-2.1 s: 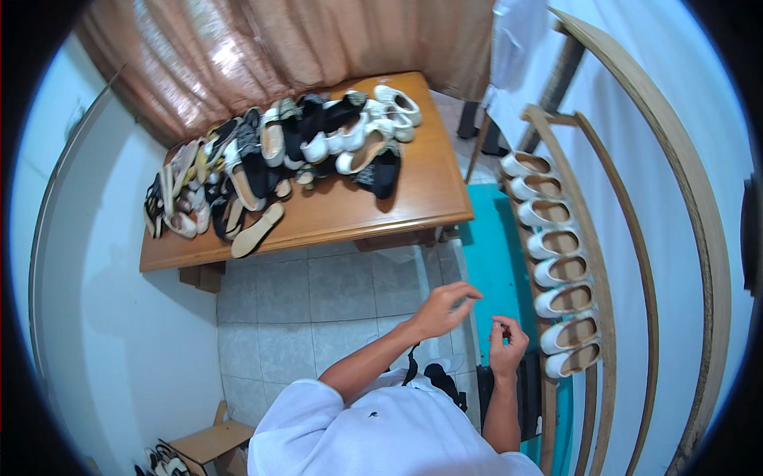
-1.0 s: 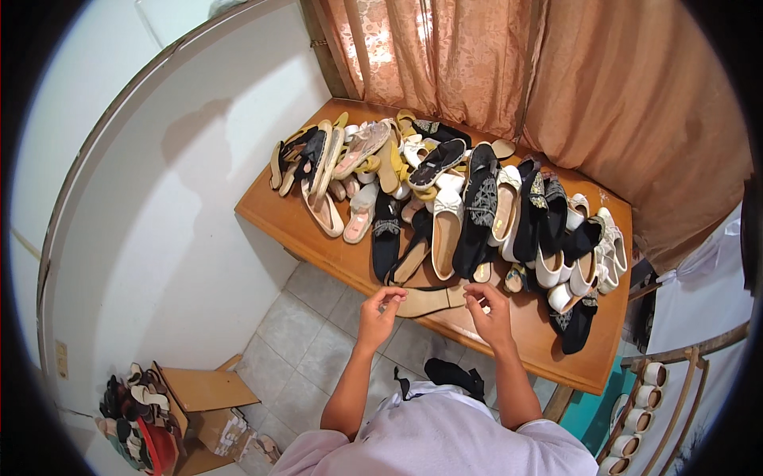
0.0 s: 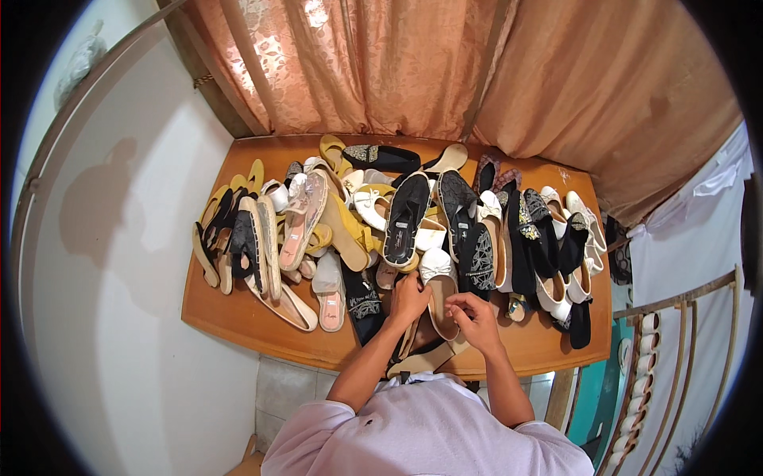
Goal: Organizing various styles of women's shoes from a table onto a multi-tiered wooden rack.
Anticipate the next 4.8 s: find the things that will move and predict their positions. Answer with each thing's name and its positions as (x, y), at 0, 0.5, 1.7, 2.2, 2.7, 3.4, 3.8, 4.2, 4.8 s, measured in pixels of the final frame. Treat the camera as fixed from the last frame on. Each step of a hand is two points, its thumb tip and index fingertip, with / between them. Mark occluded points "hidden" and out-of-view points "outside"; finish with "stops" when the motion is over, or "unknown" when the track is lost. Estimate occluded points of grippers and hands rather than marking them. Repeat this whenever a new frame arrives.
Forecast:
white ballet flat with bow: (440, 292) (425, 296) (519, 444) outside outside outside outside (608, 471) (593, 472)
left hand: (431, 287)/(418, 280) (417, 288)/(409, 274) (519, 430)/(535, 408) outside/(553, 472) outside/(582, 475) outside/(603, 472) outside/(612, 468) (604, 468)/(614, 460) (606, 466)/(611, 460)
right hand: (453, 308)/(449, 302) (453, 310)/(456, 298) (531, 437)/(537, 435) outside outside outside outside (600, 472)/(602, 471) (590, 463)/(593, 462)

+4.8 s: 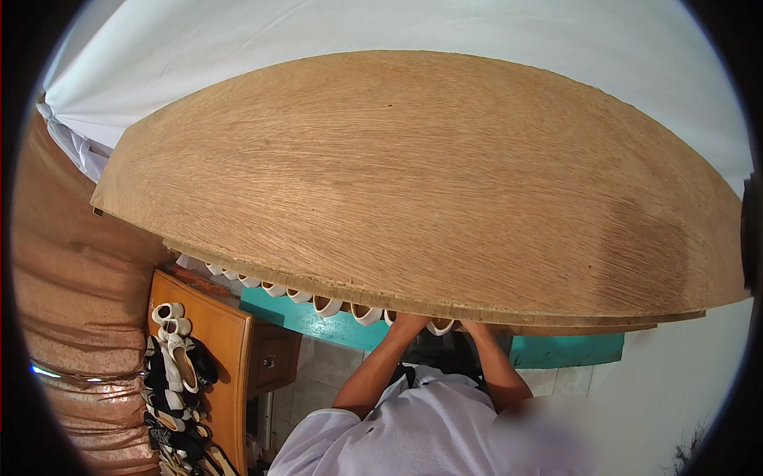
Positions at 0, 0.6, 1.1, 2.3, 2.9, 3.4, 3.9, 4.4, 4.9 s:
white ballet flat with bow: (441, 324) (439, 324) (444, 288) hidden hidden hidden hidden hidden hidden
left hand: (440, 297)/(437, 282) (441, 297)/(436, 279) (416, 307)/(412, 292) outside outside outside outside outside outside
right hand: (450, 297)/(461, 281) (458, 302)/(464, 283) (466, 303)/(468, 295) (242, 444)/(241, 446) (199, 457)/(199, 459) (192, 469)/(192, 470) (182, 471)/(180, 471) outside outside/(176, 475)

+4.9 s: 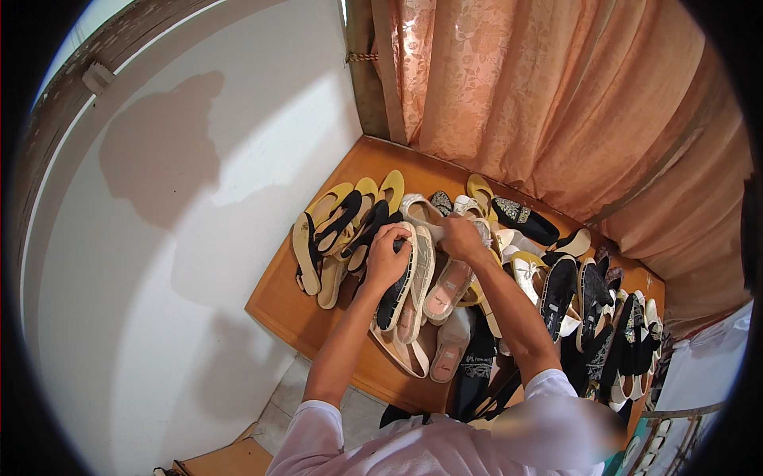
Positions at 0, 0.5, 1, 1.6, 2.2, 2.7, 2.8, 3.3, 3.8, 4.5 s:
white quilted ballet flat with bow: (422, 215) (465, 243) (580, 379) outside outside hidden hidden hidden hidden hidden
left hand: (407, 243)/(408, 235) (463, 266)/(455, 243) (544, 389)/(564, 367) outside outside outside outside unknown
right hand: (445, 241)/(445, 230) (492, 316)/(495, 307) (570, 397)/(571, 384) outside outside outside outside unknown

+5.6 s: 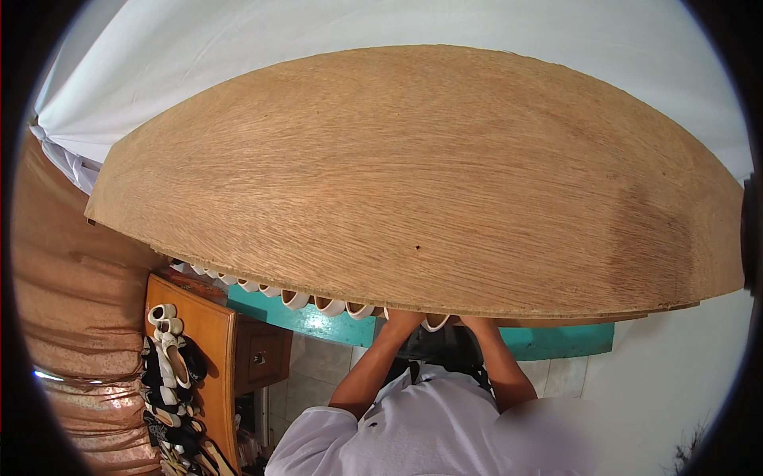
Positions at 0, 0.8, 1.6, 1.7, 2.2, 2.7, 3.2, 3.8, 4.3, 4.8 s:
white quilted ballet flat with bow: (436, 321) (433, 289) (439, 297) stops
black lace espadrille: (159, 443) (159, 443) (159, 443) (159, 443) (159, 443) (159, 443) (159, 443) (151, 434) (150, 410) (150, 414)
left hand: (432, 293)/(429, 277) (432, 293)/(427, 276) outside outside outside outside outside (178, 462)/(176, 459) (170, 442)/(165, 446) (158, 454)/(150, 456)
right hand: (457, 293)/(466, 277) (443, 290)/(448, 267) (252, 415)/(241, 412) (241, 427)/(231, 425) (198, 432)/(193, 432) (172, 437)/(169, 438) (176, 447)/(171, 442) (156, 431)/(154, 424) (160, 413)/(156, 408) (162, 448)/(156, 445)

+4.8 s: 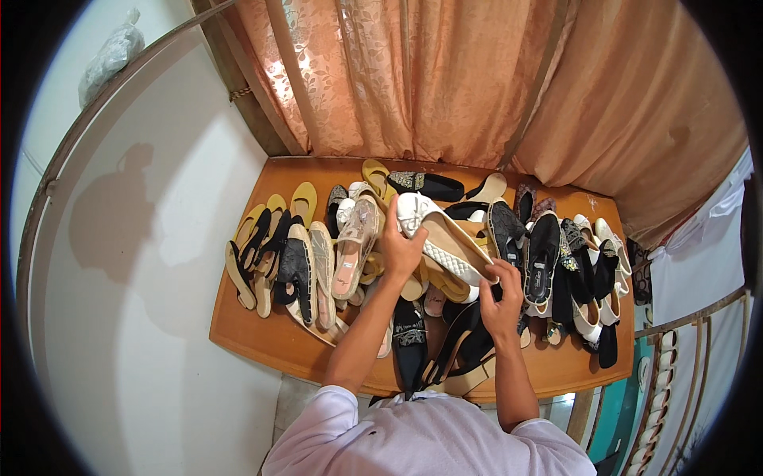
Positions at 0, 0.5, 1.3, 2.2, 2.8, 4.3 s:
white quilted ballet flat with bow: (445, 242) (440, 289) (555, 402) outside outside outside
left hand: (422, 228)/(397, 196) (427, 268)/(409, 229) (538, 404)/(550, 359) outside outside outside
right hand: (486, 282)/(491, 268) (456, 314)/(461, 287) (553, 413)/(558, 404) outside outside outside

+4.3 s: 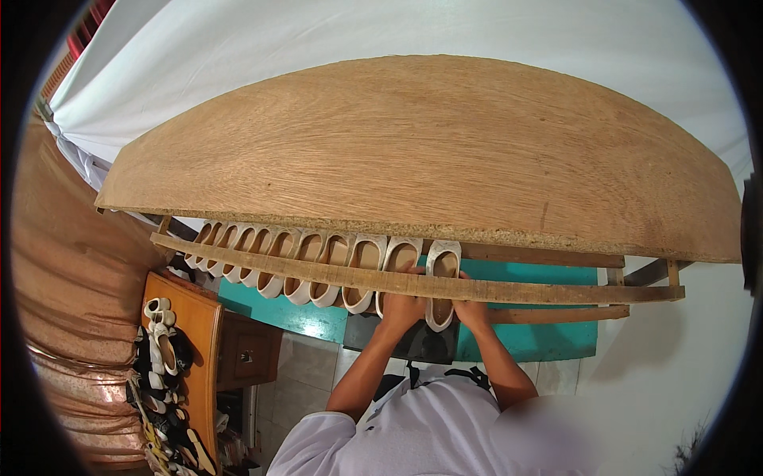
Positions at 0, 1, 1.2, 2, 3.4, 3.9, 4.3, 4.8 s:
left hand: (426, 288)/(424, 274) (421, 288)/(419, 276) (425, 289)/(423, 278) (380, 312)/(380, 300) (220, 464)/(218, 460) (174, 422)/(173, 418) (160, 405)/(158, 400) (157, 405)/(156, 400)
right hand: (449, 290)/(459, 273) (440, 282)/(448, 267) (440, 282)/(449, 264) (420, 323)/(415, 317) (204, 398)/(203, 402) (166, 368)/(165, 369) (146, 360)/(144, 361) (158, 349)/(155, 345)

